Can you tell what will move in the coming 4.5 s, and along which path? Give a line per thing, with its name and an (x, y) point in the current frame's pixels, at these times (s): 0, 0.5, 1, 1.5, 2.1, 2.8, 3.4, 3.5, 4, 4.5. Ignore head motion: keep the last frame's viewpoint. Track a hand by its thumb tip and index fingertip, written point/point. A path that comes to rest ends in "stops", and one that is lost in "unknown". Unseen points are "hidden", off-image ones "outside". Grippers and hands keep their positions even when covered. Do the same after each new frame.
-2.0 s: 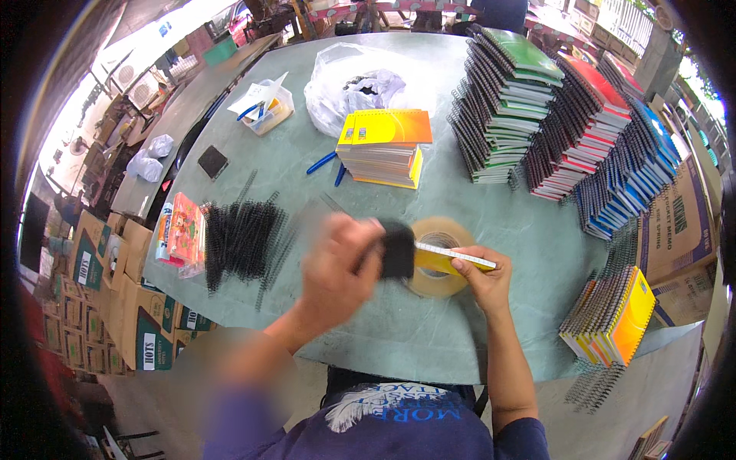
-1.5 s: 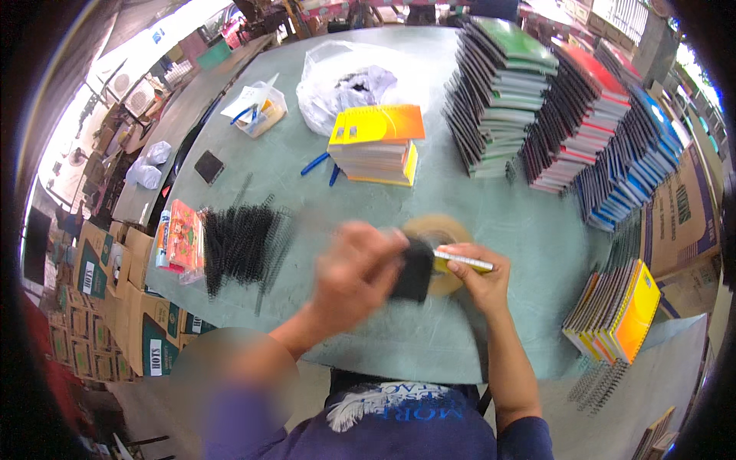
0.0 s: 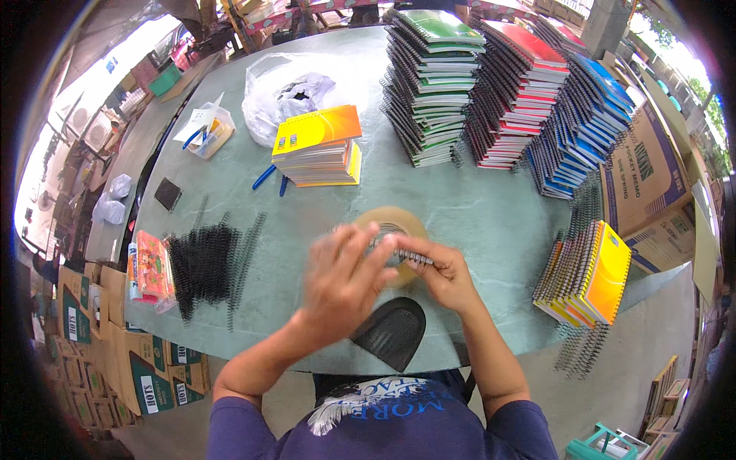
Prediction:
small yellow notebook: (397, 258) (413, 262) (406, 260) (403, 275) (613, 264) (609, 269) stops
small yellow notebook: (317, 129) (317, 129) (317, 129) (317, 129) (317, 129) (315, 128) (418, 214) (406, 223) (372, 231) (370, 239)
black spiral coil: (385, 252) (410, 253) (353, 242) (349, 258) (593, 258) stops
black spiral coil: hidden hidden hidden hidden hidden hidden (238, 270) (239, 263) (280, 263) (285, 262)
left hand: (390, 277)/(388, 254) (414, 262)/(405, 248) (436, 278)/(438, 258) (431, 280)/(440, 267) (434, 281)/(436, 260) (298, 154)/(293, 140) (321, 247)/(319, 242) (271, 237)/(266, 239) (317, 243)/(313, 233) (331, 243)/(325, 235)
right hand: (406, 261)/(396, 241) (427, 268)/(423, 249) (432, 273)/(434, 262) (431, 276)/(428, 258) (589, 306)/(594, 282) outside (412, 206)/(410, 194) (398, 223)/(397, 210) (360, 224)/(361, 216) (363, 233)/(350, 225)

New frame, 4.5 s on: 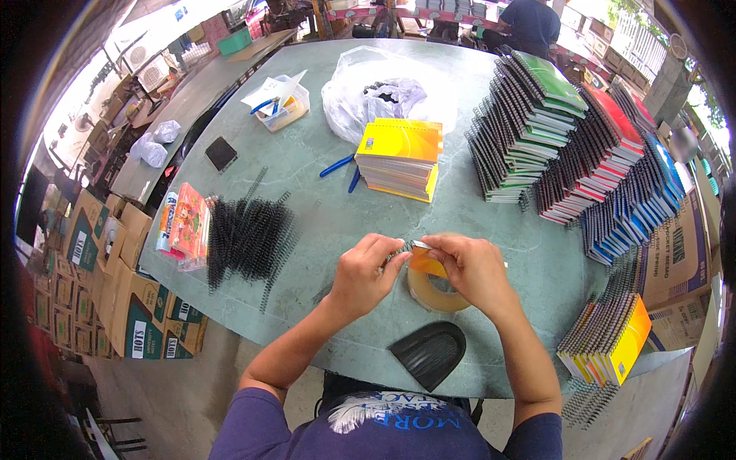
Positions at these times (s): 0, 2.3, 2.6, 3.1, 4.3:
black rubber pad: (429, 353) (426, 246) (456, 300) (449, 343) (437, 351)
small yellow notebook: (437, 260) (471, 273) (464, 267) (454, 262) (497, 268)
black spiral coil: (366, 264) hidden (419, 240) (438, 243) (497, 264)
left hand: (403, 254)/(400, 245) (433, 266)/(446, 247) (449, 283)/(462, 264) (454, 325)/(467, 309) (473, 306)/(482, 277)
right hand: (437, 253)/(426, 242) (474, 280)/(471, 266) (469, 287)/(466, 268) (469, 284)/(464, 262) (500, 279)/(506, 259)

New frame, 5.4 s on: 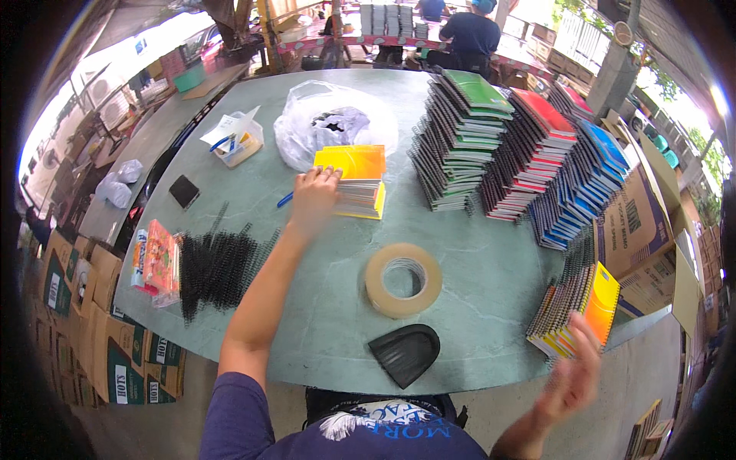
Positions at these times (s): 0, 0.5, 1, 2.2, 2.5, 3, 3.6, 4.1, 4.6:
black rubber pad: (406, 353) (406, 353) (406, 353) (406, 353) (406, 353) (376, 281) (391, 267) (413, 252) (421, 362)
small yellow notebook: (351, 162) (435, 270) (413, 266) (405, 271) (403, 288) (418, 271) (429, 276) (435, 278) (411, 273)
black spiral coil: hidden (257, 278) (293, 252) (332, 271) (328, 277) (334, 252) hidden hidden (398, 262)
left hand: (336, 188)/(336, 172) (362, 279)/(363, 272) (310, 243)/(308, 248) (358, 271)/(353, 259) (383, 282)/(375, 272) (362, 273)/(363, 247) (381, 263)/(379, 242) (408, 253)/(412, 233) (423, 350)/(426, 334)
right hand: (563, 356)/(579, 325) (438, 260)/(437, 251) (398, 259)/(400, 253) (385, 265)/(388, 258) (391, 267)/(390, 259) (436, 276)/(432, 265) (435, 281)/(433, 269) stops

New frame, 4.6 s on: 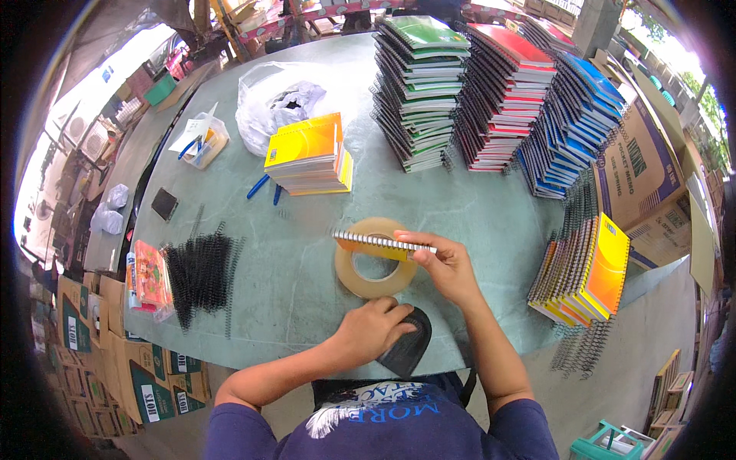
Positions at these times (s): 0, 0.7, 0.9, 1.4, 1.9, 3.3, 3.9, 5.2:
small yellow notebook: (383, 246) (386, 249) (385, 249) (495, 257) (613, 256) (608, 264) stops
small yellow notebook: (304, 139) (304, 139) (304, 139) (304, 139) (304, 139) (414, 219) (411, 200) (352, 245)
black spiral coil: (362, 238) (346, 238) (344, 237) (485, 242) (595, 248) (592, 255) stops
black spiral coil: hidden hidden hidden hidden hidden hidden (244, 301) (291, 283)
left hand: (409, 328)/(410, 310) (431, 263)/(436, 245) (429, 263)/(433, 250) (442, 269)/(446, 233) (426, 272)/(427, 250) (367, 246)/(371, 239) (245, 273)/(235, 260) (314, 262)/(310, 235)
right hand: (410, 253)/(402, 237) (426, 260)/(422, 254) (428, 258)/(424, 253) (524, 291)/(530, 262) (592, 297)/(597, 274) (428, 215)/(425, 199) (429, 206)/(429, 200) (347, 250)/(341, 242)

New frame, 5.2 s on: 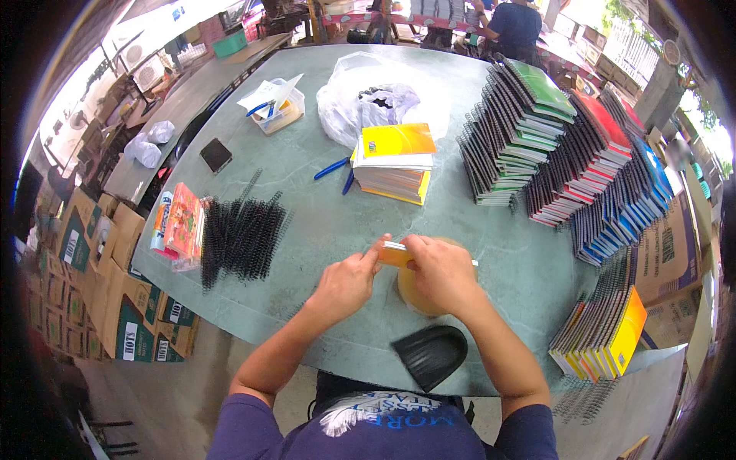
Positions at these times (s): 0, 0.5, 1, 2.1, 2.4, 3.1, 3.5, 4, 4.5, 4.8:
black rubber pad: (431, 355) (431, 355) (431, 355) (432, 313) (390, 249) (434, 261) (458, 298) (464, 286) (428, 367) (428, 367)
small yellow notebook: (414, 256) (419, 258) (415, 263) (440, 259) (456, 270) (474, 280) (480, 282) (483, 286) (482, 282) (475, 292)
black spiral coil: (345, 276) (355, 258) (346, 269) (361, 223) (417, 257) (450, 264) (394, 237) (368, 237) (412, 248) (413, 239)
left hand: (376, 262)/(377, 236) (371, 255)/(371, 250) (385, 256)/(381, 244) (409, 311)/(411, 279) (383, 263)/(393, 233) (421, 254)/(429, 231) (447, 273)/(461, 252) (445, 280)/(455, 264) (462, 298)/(468, 279) (473, 283)/(477, 267)
right hand: (414, 261)/(411, 252) (422, 260)/(422, 254) (418, 268)/(407, 250) (458, 265)/(457, 256) (467, 279)/(464, 266) (464, 284)/(462, 270) (457, 291)/(454, 272) (459, 291)/(453, 270) (464, 288)/(463, 269) (491, 277)/(490, 266)

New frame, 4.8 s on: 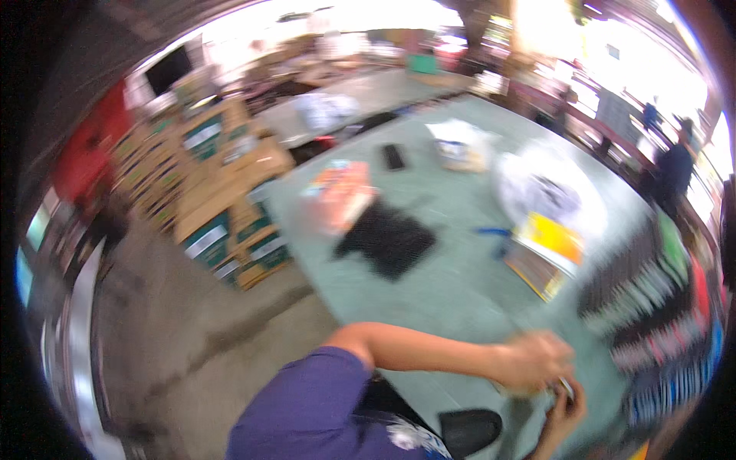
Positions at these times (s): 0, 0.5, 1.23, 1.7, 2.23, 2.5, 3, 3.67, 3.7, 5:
small yellow notebook: (552, 385) (553, 383) (552, 381) (540, 376) (545, 379) (545, 382) (534, 358) (557, 370) (562, 374) hidden
black spiral coil: (528, 324) (532, 315) (526, 321) (535, 346) (540, 353) (540, 357) (531, 340) (551, 351) (554, 361) (635, 453)
left hand: (548, 383)/(558, 371) (557, 379)/(565, 368) (559, 375)/(570, 359) (538, 372)/(548, 356) (552, 376)/(559, 361) (546, 383)/(560, 365) (547, 406)/(560, 398) (530, 368)/(536, 359) (530, 377)/(535, 368) (529, 256)/(537, 239)
right hand: (559, 387)/(564, 378) (569, 383)/(571, 374) (572, 379)/(568, 376) (552, 383)/(556, 370) (552, 391)/(556, 376) (546, 395)/(549, 383) (541, 400)/(540, 395) (565, 398)/(574, 386) (568, 399)/(573, 388) outside

